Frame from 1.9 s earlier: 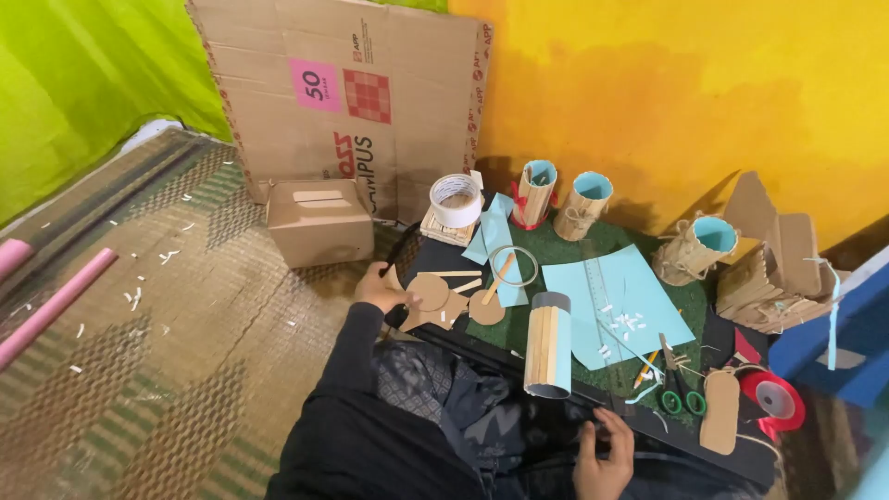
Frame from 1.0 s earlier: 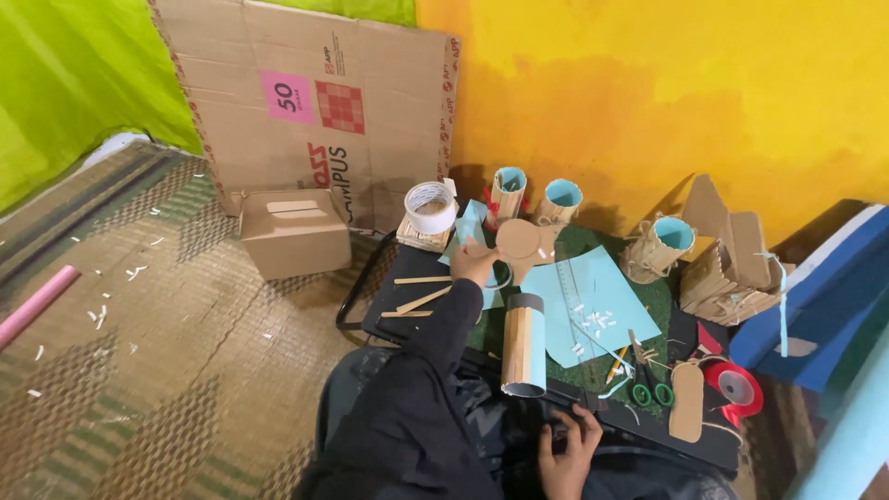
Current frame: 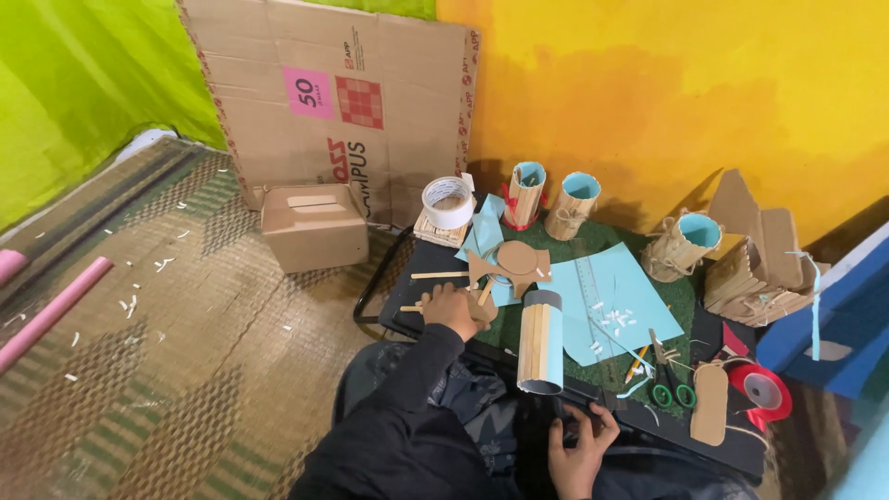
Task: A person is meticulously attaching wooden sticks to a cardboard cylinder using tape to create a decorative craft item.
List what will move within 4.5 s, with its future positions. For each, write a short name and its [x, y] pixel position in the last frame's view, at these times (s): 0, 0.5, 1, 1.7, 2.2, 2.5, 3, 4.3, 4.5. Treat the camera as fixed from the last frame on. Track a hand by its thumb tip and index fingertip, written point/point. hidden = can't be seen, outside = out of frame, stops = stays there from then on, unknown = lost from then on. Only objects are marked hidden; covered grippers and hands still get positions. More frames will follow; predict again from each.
cardboard disc with printed side: [482, 308] [479, 299] [478, 313] [514, 252] [513, 257] [510, 259] [490, 256] stops
bunch of wooden craft sticks: [428, 292] [428, 292] [428, 292] [428, 292] [428, 292] [428, 292] [428, 292] [461, 281] [471, 257]
left hand: [484, 327]/[463, 299] [481, 314]/[465, 281] [464, 316]/[464, 308] [514, 251]/[503, 240] [514, 255]/[509, 262] [488, 258]/[498, 231] [476, 248]/[483, 246] [450, 289]/[447, 282] [480, 254]/[462, 277]

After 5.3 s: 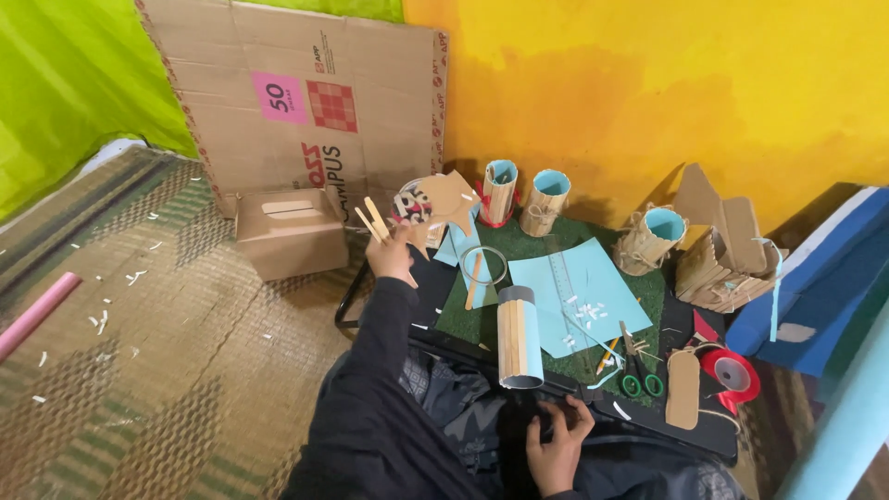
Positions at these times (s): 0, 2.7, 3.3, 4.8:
brown cardboard offcut: [444, 204] [667, 225] stops
plain cardboard disc: [440, 194] [664, 218] [674, 212] [674, 212]
cardboard disc with printed side: [413, 204] [637, 210] [643, 201] [643, 201]
stick-covered cylinder with grey rim: [518, 337] [518, 337] [518, 337] [521, 296]
bunch of wooden craft sticks: [374, 222] [633, 171] [473, 307] [555, 303]
left hand: [404, 223]/[400, 229] [633, 189]/[616, 196] [476, 312]/[486, 313] [533, 330]/[498, 285]
right hand: [533, 424]/[541, 407] [520, 465]/[520, 452] [553, 404]/[560, 394] [570, 329]/[574, 320]

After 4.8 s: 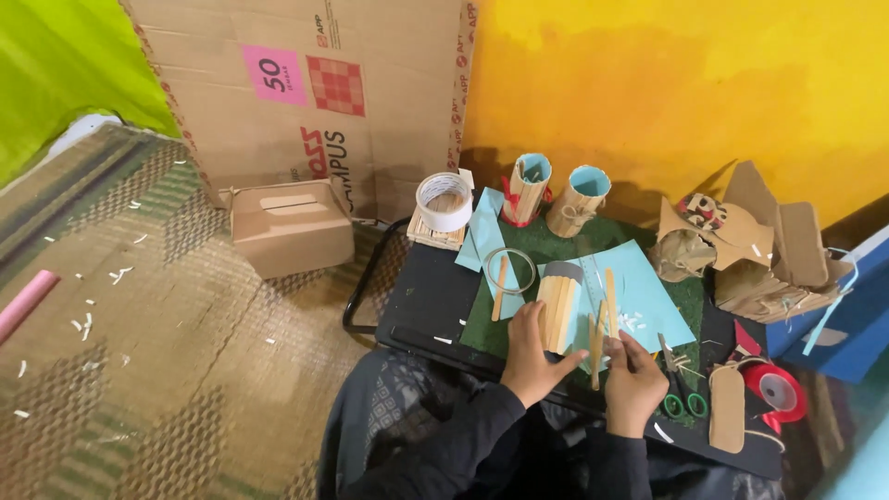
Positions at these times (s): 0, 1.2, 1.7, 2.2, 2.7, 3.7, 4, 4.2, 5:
stick-covered cylinder with grey rim: [558, 307] [576, 318] [576, 319] [576, 320] [583, 321] [584, 338] stops
thin tape ring: [508, 271] [508, 271] [508, 271] [508, 271] [508, 271] [511, 269] [520, 269] [546, 308] [568, 421]
bunch of wooden craft sticks: [604, 322] [631, 355] stops
wooden craft stick: [596, 353] [585, 331] [577, 332] [577, 331] [579, 331] [615, 351] [620, 360] [631, 370] [627, 372]
left hand: [581, 353]/[542, 302] [567, 347]/[561, 307] [565, 349]/[561, 309] [564, 346]/[574, 318] [560, 346]/[572, 319] [495, 299]/[506, 288] [511, 294]/[515, 287] [545, 344]/[540, 325] [551, 402]/[559, 394]
right hand: [617, 348]/[619, 338] [588, 365]/[588, 349] [579, 360]/[576, 349] [579, 362]/[577, 347] [575, 365]/[577, 347] [606, 406]/[607, 392] [614, 410]/[619, 400] [621, 423]/[629, 413] [574, 479]/[590, 457]

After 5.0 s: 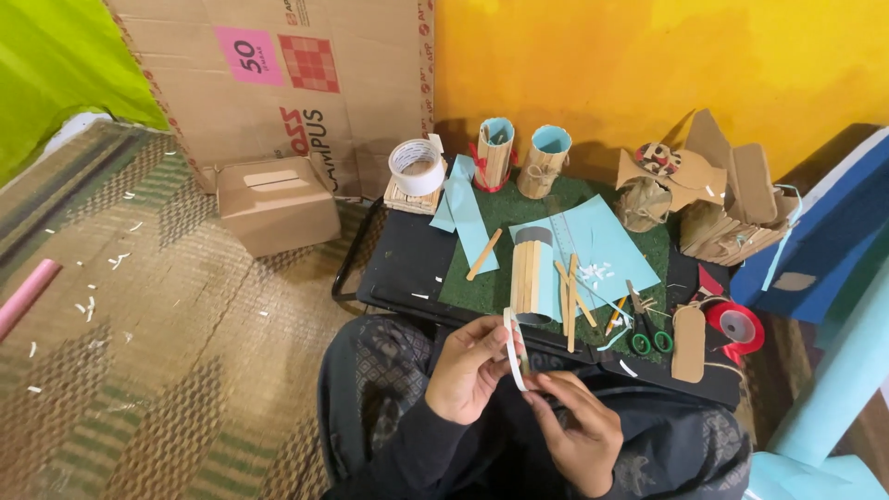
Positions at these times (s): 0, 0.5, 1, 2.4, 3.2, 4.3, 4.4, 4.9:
thin tape ring: [515, 349] [523, 353] [526, 361] [534, 374] [521, 373] [512, 364] [512, 366] [497, 369]
left hand: [499, 333]/[509, 327] [536, 383]/[546, 359] [523, 366]/[545, 354] [537, 386]/[534, 350] [518, 371]/[508, 342] [523, 410]/[540, 381] [523, 410]/[540, 378] [501, 409]/[520, 383]
right hand: [524, 400]/[536, 378] [536, 410]/[548, 386] [539, 417]/[551, 396] [556, 412]/[567, 376] [528, 422]/[536, 407] [535, 414]/[538, 404] [536, 414]/[540, 408] [516, 408]/[539, 405]

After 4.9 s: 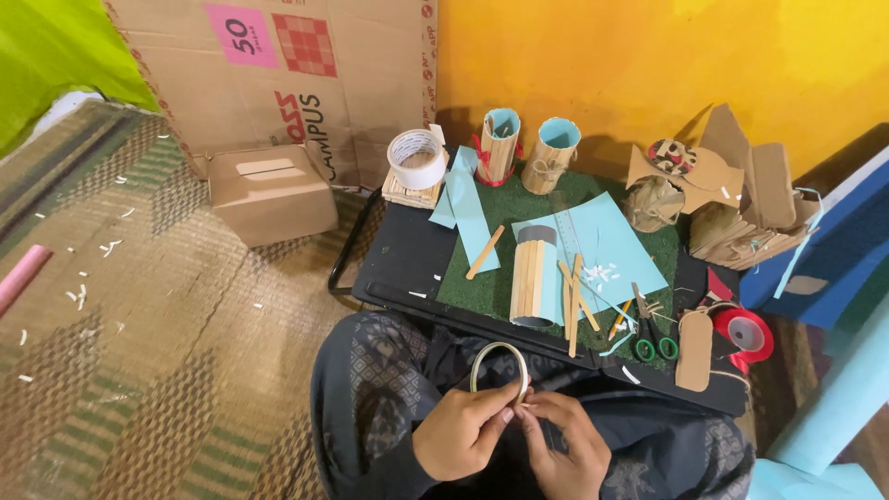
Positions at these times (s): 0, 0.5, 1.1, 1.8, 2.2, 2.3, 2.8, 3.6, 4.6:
thin tape ring: [500, 375] [490, 380] [486, 382] [444, 345] [463, 345] [478, 358] [472, 362] [492, 382] [496, 384]
wooden craft stick: [575, 306] [575, 306] [575, 306] [574, 305] [546, 345] [507, 363] [489, 379] [512, 412] [507, 404]
left hand: [504, 417]/[524, 390] [500, 402]/[500, 405] [503, 407]/[507, 410] [430, 344]/[442, 355] [481, 372]/[454, 355] [504, 391]/[472, 362] [506, 393]/[471, 375] [522, 409]/[490, 405] [518, 401]/[492, 394]
right hand: [518, 414]/[544, 412] [516, 407]/[515, 400] [521, 412]/[518, 406] [566, 356]/[583, 330] [581, 381]/[602, 388] [551, 394]/[566, 405] [528, 403]/[524, 401] [531, 401]/[531, 398] [530, 403]/[528, 392]

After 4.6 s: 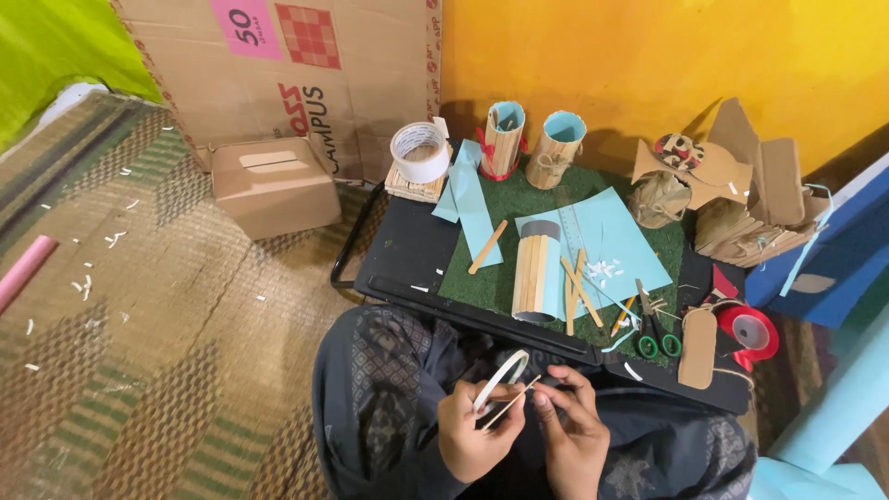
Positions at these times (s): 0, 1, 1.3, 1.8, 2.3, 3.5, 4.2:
thin tape ring: [500, 382] [502, 389] [501, 384] [485, 361] [486, 364] [498, 362] [501, 369]
wooden craft stick: [511, 403] [512, 415] [509, 411] [485, 388] [483, 388] [475, 372] [487, 366]
left hand: [522, 400]/[496, 392] [524, 408]/[498, 399] [520, 401]/[495, 393] [508, 393]/[484, 382] [510, 395]/[490, 379] [511, 399]/[494, 370] [508, 400]/[498, 367]
right hand: [534, 401]/[531, 390] [528, 414]/[529, 385] [522, 417]/[525, 379] [530, 408]/[524, 384] [541, 411]/[523, 391] [523, 427]/[515, 379] [530, 425]/[519, 392]

